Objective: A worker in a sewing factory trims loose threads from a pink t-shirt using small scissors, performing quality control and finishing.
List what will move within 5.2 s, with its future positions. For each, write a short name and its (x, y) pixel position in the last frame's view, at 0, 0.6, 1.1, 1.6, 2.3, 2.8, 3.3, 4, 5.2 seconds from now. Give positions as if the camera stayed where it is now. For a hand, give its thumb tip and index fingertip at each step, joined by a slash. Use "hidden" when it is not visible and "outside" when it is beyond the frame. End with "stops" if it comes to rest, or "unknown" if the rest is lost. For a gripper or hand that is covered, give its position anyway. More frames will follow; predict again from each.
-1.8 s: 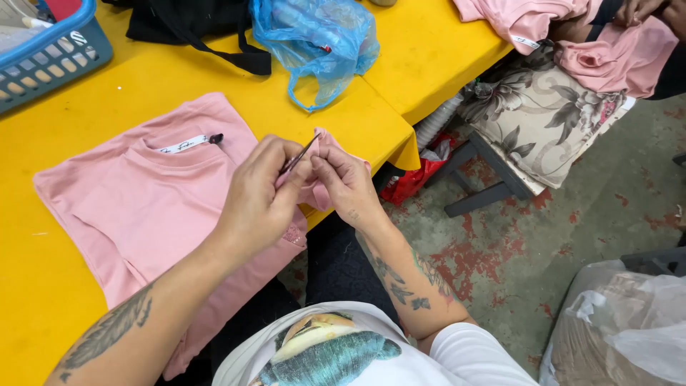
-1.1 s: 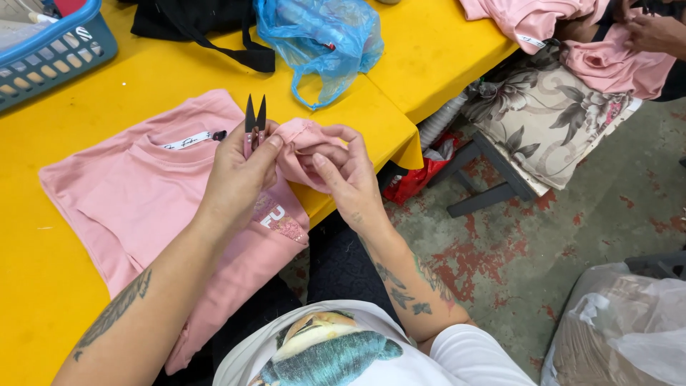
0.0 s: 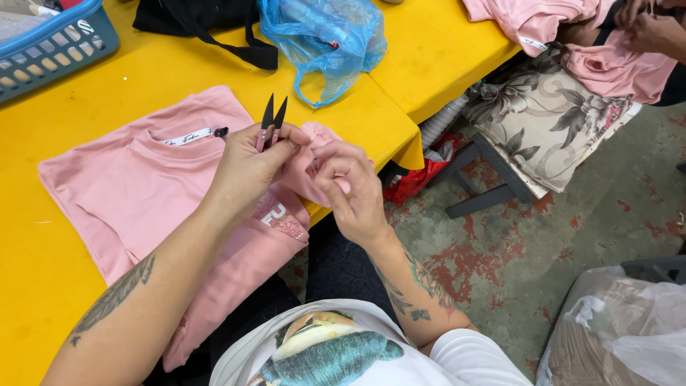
pink t-shirt: (178, 206) (177, 199) (208, 208) (187, 208) (189, 200) stops
small thread scissors: (269, 128) (294, 131) (288, 71) (331, 192) (306, 164) (306, 167) (306, 166) (305, 171) (302, 171)
left hand: (299, 140)/(303, 136) (314, 155)/(328, 150) (309, 98)/(318, 72) (328, 185)/(343, 166) (312, 170)/(316, 146) (311, 174)/(315, 152) (309, 173)/(314, 151) (308, 178)/(315, 158) (305, 178)/(312, 160)
right hand: (319, 178)/(321, 178) (365, 123)/(355, 76) (364, 95)/(374, 84) (327, 147)/(321, 140) (335, 135)/(322, 141) (333, 144)/(325, 152) (332, 143)/(323, 152) (330, 148)/(321, 158) (335, 149)/(326, 159)

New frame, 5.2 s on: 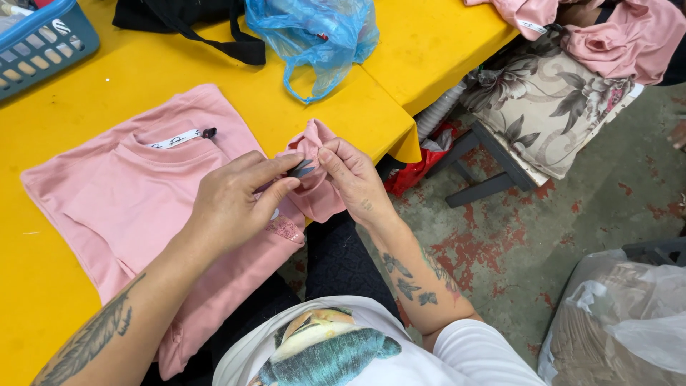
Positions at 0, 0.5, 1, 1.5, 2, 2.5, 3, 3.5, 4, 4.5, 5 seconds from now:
small thread scissors: (290, 173) (291, 173) (294, 173) (290, 173) (322, 206) (306, 154) (308, 155) (341, 212) (302, 167) (304, 167) (330, 195)
left hand: (293, 180)/(301, 161) (294, 179)/(301, 161) (301, 181)/(304, 161) (293, 180)/(299, 160) (332, 218)/(338, 190) (293, 161)/(297, 148) (302, 164)/(311, 147) (340, 218)/(341, 208) (307, 177)/(312, 151) (308, 177)/(314, 153) (335, 202)/(342, 178)
right hand: (325, 148)/(316, 158) (321, 148)/(311, 156) (313, 147)/(306, 157) (314, 148)/(309, 161) (310, 148)/(302, 157) (311, 149)/(301, 158) (317, 140)/(307, 152) (327, 137)/(318, 136) (331, 141)/(322, 137) (326, 143)/(318, 140) (322, 143)/(315, 142)

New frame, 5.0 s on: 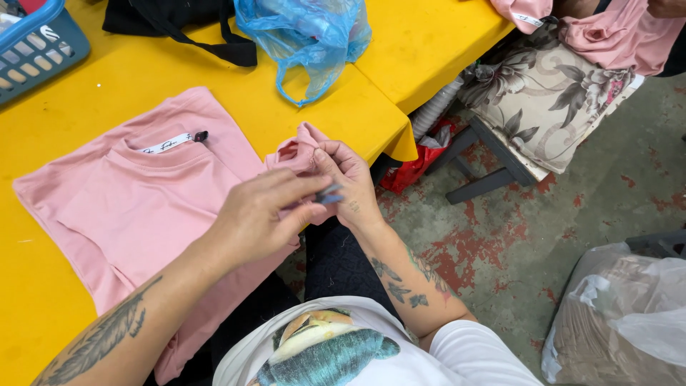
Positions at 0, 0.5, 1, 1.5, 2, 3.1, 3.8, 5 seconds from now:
small thread scissors: (320, 196) (291, 170) (291, 174) (291, 171) (292, 172) (288, 172) stops
left hand: (326, 203)/(333, 178) (294, 180)/(300, 155) (297, 182)/(302, 161) (296, 178)/(302, 155) (298, 179)/(304, 155) (294, 179)/(299, 157) stops
right hand: (312, 144)/(306, 143) (320, 149)/(312, 147) (322, 150)/(314, 152) (320, 152)/(311, 148) (319, 153)/(309, 152) (322, 151)/(313, 150) (322, 151)/(313, 150) (319, 150)/(312, 158)

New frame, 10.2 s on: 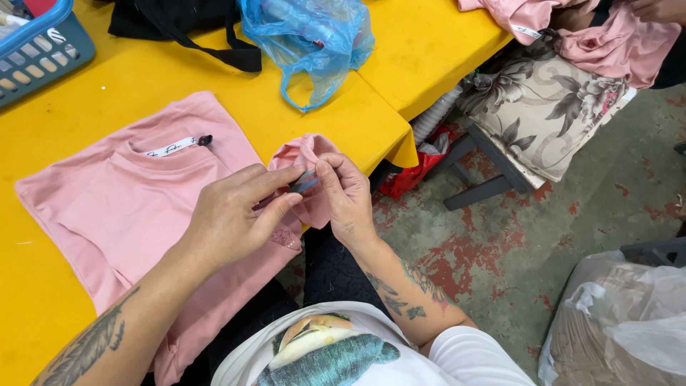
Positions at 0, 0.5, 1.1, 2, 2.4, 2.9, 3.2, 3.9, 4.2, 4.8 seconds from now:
pink t-shirt: (167, 217) (166, 217) (166, 216) (168, 216) (169, 219) (162, 207) (214, 219) (167, 218) stops
small thread scissors: (294, 186) (291, 185) (293, 188) (301, 179) (369, 272) (303, 115) (333, 97) (292, 176) stops
left hand: (296, 194)/(302, 173) (294, 193)/(298, 171) (299, 198)/(307, 177) (300, 173)/(303, 164) (358, 273)/(364, 270) (316, 132)/(321, 129) (345, 110)/(305, 114) (301, 184)/(305, 162) (297, 186)/(302, 166) (298, 189)/(302, 168)
right hand: (319, 162)/(312, 167) (318, 164)/(312, 169) (318, 164)/(311, 170) (312, 165)/(303, 172) (320, 158)/(315, 169) (339, 147)/(337, 145) (357, 144)/(350, 137) (322, 161)/(312, 157) (320, 163)/(311, 161) (316, 164)/(308, 161)

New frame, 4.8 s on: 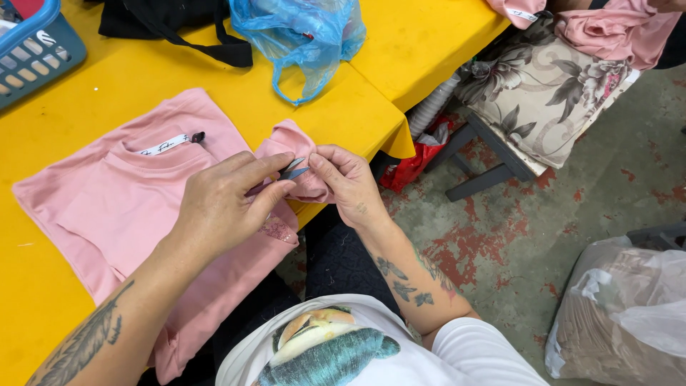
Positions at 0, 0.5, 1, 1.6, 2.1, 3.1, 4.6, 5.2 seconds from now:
small thread scissors: (282, 174) (285, 177) (284, 178) (278, 177) (281, 179) (294, 200) (276, 178) (265, 168)
left hand: (288, 182)/(292, 161) (291, 185)/(293, 166) (285, 187)/(291, 169) (281, 185)/(286, 165) (282, 186)/(290, 170) (300, 213)/(301, 185) (284, 176)/(288, 174) (281, 166)/(286, 165)
right hand: (307, 157)/(300, 154) (302, 163)/(292, 161) (306, 158)/(298, 160) (305, 162)/(297, 163) (300, 162)/(293, 165) (302, 160)/(295, 161) (292, 171)/(292, 167) (315, 160)/(308, 155)

